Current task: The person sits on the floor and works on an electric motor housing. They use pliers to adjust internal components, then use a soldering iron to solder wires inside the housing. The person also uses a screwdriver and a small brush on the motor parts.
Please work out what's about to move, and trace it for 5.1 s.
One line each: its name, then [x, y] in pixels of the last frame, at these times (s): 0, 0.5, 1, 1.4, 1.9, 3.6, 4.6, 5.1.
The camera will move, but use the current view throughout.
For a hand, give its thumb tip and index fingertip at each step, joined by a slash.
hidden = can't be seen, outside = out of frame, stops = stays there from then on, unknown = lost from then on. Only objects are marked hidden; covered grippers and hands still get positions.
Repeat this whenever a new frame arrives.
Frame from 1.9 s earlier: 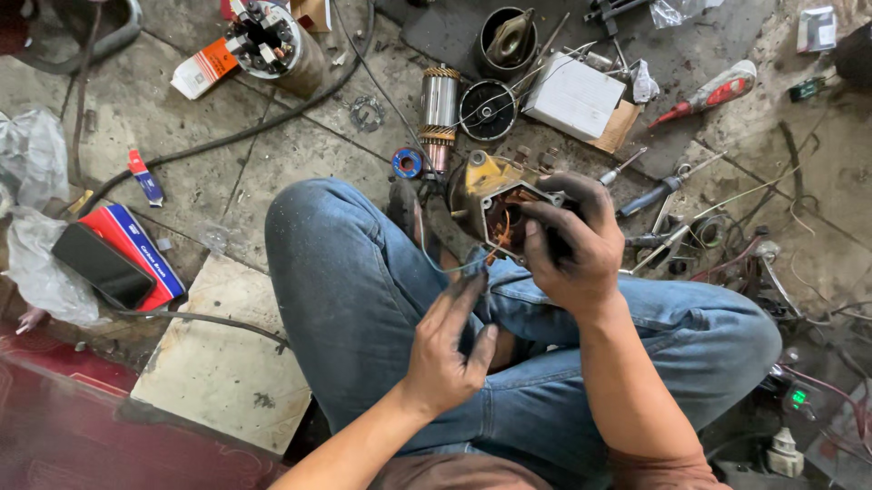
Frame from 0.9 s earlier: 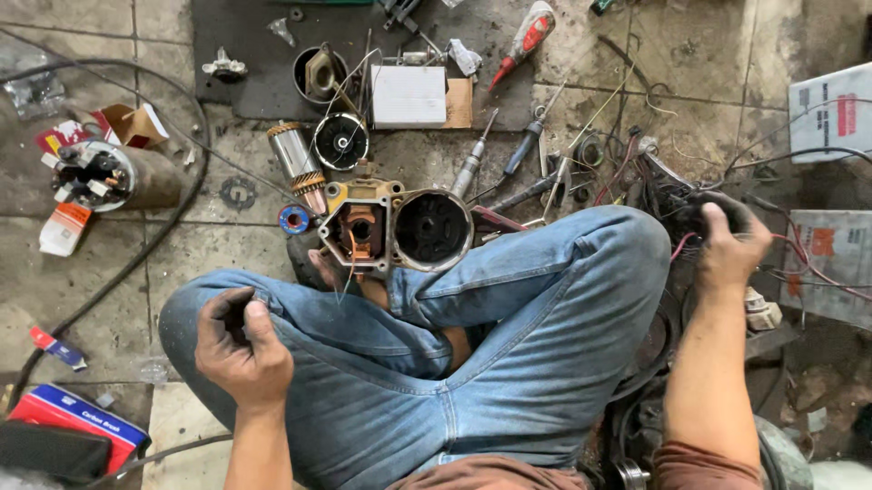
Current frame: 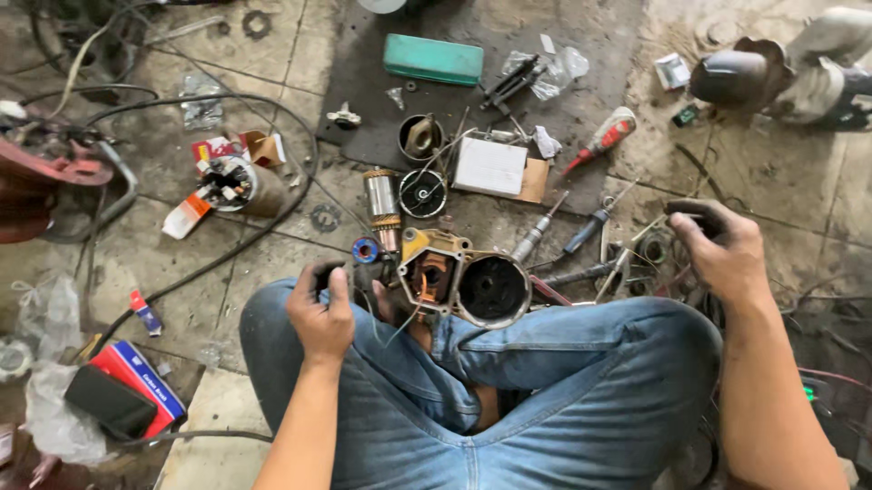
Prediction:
yellow metal motor housing: [461, 279] [461, 279] [461, 279] [461, 279] [461, 279] [458, 276] [473, 271] [482, 254]
red utility knife: hidden hidden hidden hidden hidden hidden [648, 360] [613, 386]
left hand: [337, 268]/[339, 265] [257, 217]/[266, 214] [337, 228]/[338, 226] [337, 224]/[328, 219] [348, 229]/[349, 227] [414, 305]/[442, 230] [462, 344]/[450, 290] [485, 336]/[501, 322]
right hand: [672, 215]/[671, 201] [563, 267]/[562, 251] [459, 339]/[485, 252] [484, 315]/[509, 252] [772, 398]/[778, 384] unknown

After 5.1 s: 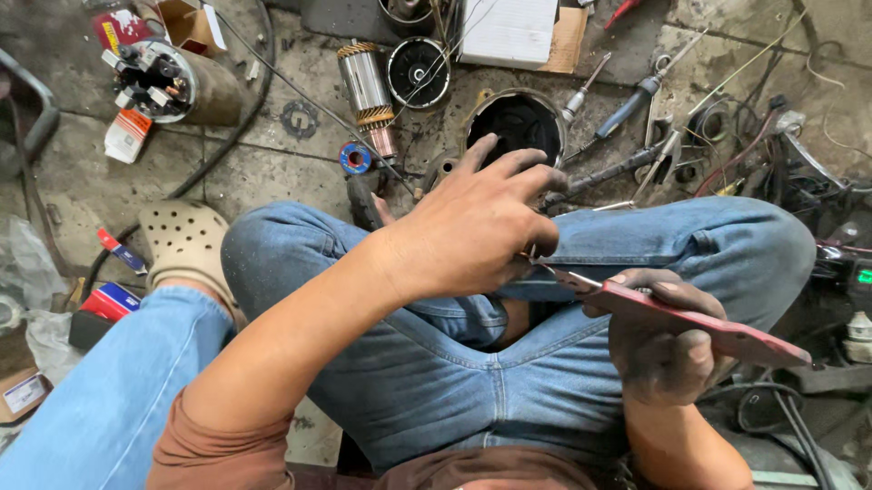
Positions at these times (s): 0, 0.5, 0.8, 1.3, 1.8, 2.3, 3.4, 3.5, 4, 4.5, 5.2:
yellow metal motor housing: [512, 161] [513, 179] [513, 179] [511, 180] [508, 178] [507, 176] [503, 176] [502, 176] [504, 177] [495, 183] [500, 190]
red utility knife: [688, 323] [627, 353] [574, 332] [550, 318] [538, 321] [570, 319] [539, 325] [540, 322] [581, 321] [559, 323] [540, 321]
left hand: [520, 268]/[541, 250] [507, 251]/[513, 234] [499, 246]/[503, 224] [497, 244]/[500, 223] [494, 244]/[496, 224] [489, 245]/[492, 225] [484, 248]/[486, 226] [484, 248]/[486, 226] [488, 256]/[489, 230] [398, 215]/[401, 210] [412, 220]/[410, 215]
right hand: [702, 341]/[662, 290] [626, 389]/[623, 337] [551, 340]/[581, 311] [519, 316]/[547, 287] [508, 310]/[532, 287] [541, 306]/[569, 286] [506, 321]/[523, 300] [509, 318]/[524, 301] [548, 315]/[569, 301] [527, 313]/[550, 294] [501, 308]/[533, 286]

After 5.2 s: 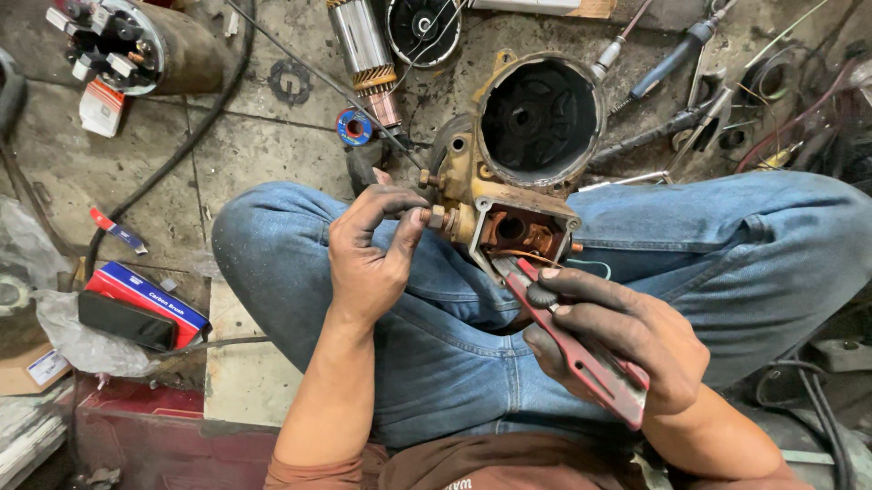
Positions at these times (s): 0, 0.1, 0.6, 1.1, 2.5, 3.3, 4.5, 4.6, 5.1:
yellow metal motor housing: [525, 174] [524, 173] [522, 174] [521, 175] [503, 167] [503, 158] stops
red utility knife: [572, 340] [571, 344] [573, 340] [593, 338] [667, 219] [570, 258] [577, 253] stops
left hand: [422, 210]/[420, 205] [424, 210]/[421, 203] [430, 211]/[424, 200] [425, 211]/[420, 196] [473, 272]/[413, 118] [469, 268]/[421, 118] stops
right hand: [525, 320]/[565, 301] [525, 324]/[563, 303] [540, 322]/[569, 306] [561, 325]/[592, 308] [690, 263]/[685, 209] [547, 255]/[557, 216] [558, 258]/[563, 216] [561, 261]/[566, 219] [569, 251]/[574, 220]

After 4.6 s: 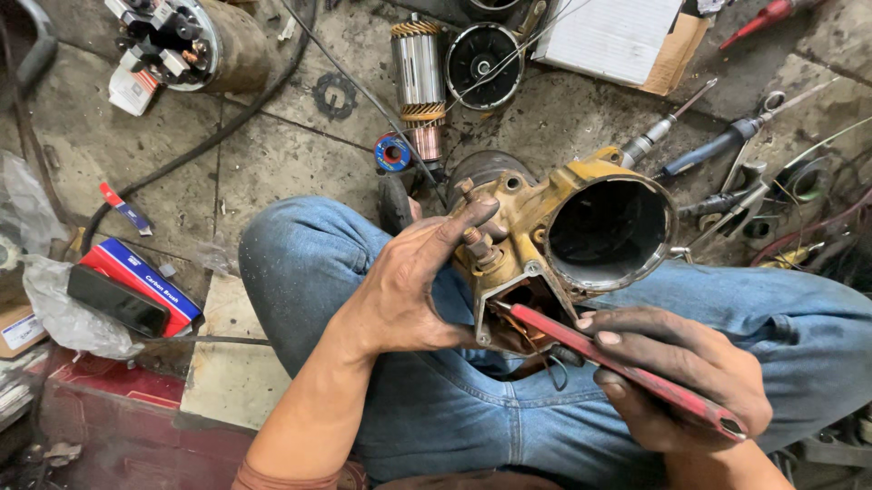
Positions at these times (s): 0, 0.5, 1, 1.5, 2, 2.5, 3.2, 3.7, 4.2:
yellow metal motor housing: [556, 242] [554, 240] [554, 239] [555, 240] [556, 236] [556, 234] [554, 235] [557, 237] [569, 277]
right hand: [600, 362]/[613, 324] [607, 351]/[618, 323] [607, 355]/[618, 327] [596, 352]/[611, 327] [603, 352]/[614, 329] [598, 362]/[607, 333] [600, 361]/[611, 334] [605, 364]/[614, 341] [803, 162]/[802, 153]

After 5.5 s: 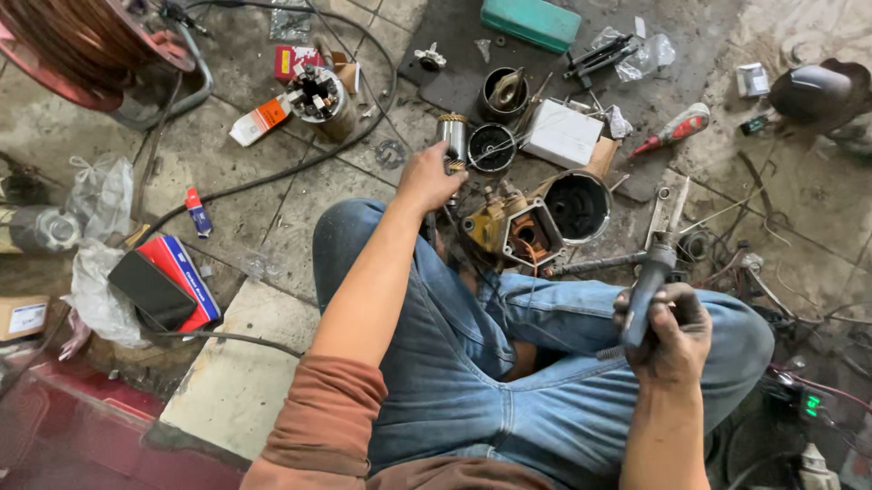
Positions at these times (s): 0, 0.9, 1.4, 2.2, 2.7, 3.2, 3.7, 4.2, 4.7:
blue-handled soldering iron: [659, 259] [640, 186] [639, 212] [673, 361] [659, 378] [677, 359] [657, 300] [648, 315] [603, 330]
silver solder wire: hidden [445, 238] [476, 248] [404, 239] [327, 271] [351, 295] [451, 357] [430, 294] [434, 317]
left hand: [470, 164]/[456, 142] [478, 252]/[480, 237] [501, 260]/[506, 231] [434, 218]/[439, 201] [307, 255]/[350, 250] [364, 300]/[366, 274] [462, 362]/[467, 340] [432, 293]/[404, 262] [539, 303]/[538, 281]
right hand: [658, 311]/[658, 300] [626, 192]/[620, 181] [625, 223]/[615, 214] [645, 367]/[639, 345] [616, 367]/[621, 351] [634, 341]/[632, 339] [630, 308]/[609, 295] [590, 322]/[593, 312] [555, 333]/[561, 325]

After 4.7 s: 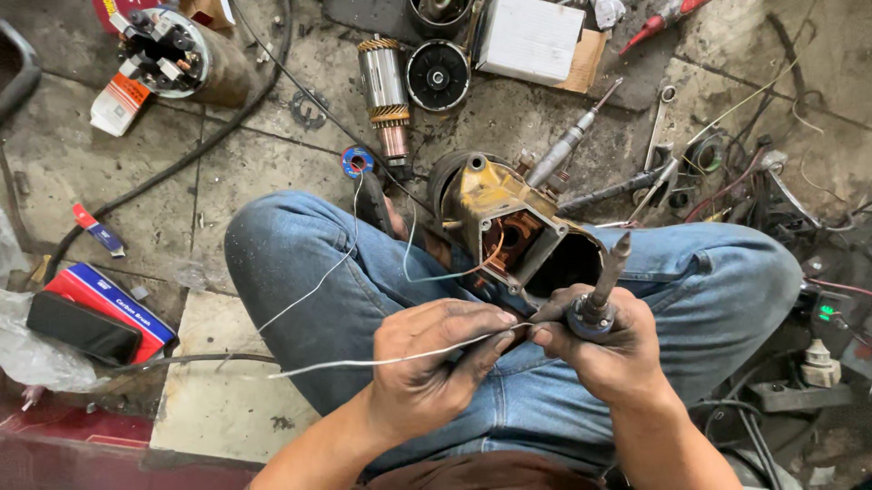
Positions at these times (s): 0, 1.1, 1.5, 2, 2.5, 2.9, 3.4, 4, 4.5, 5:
blue-handled soldering iron: [594, 313] [622, 307] [614, 302] stops
silver solder wire: [375, 362] [380, 380] [382, 379] [394, 401] [390, 393] [391, 391] [395, 388] [399, 387] stops
left hand: [503, 336]/[497, 315] [475, 271]/[465, 256] [481, 269]/[468, 254] [483, 274]/[476, 258] [479, 268]/[474, 252] [479, 269]/[472, 250] [485, 266]/[477, 249] stops
right hand: [535, 334]/[542, 324] [645, 346]/[672, 312] [634, 336]/[659, 301] [635, 336]/[661, 299] [641, 342]/[659, 299] [641, 339]/[658, 299] [638, 339]/[656, 298] [635, 338]/[653, 303] stops

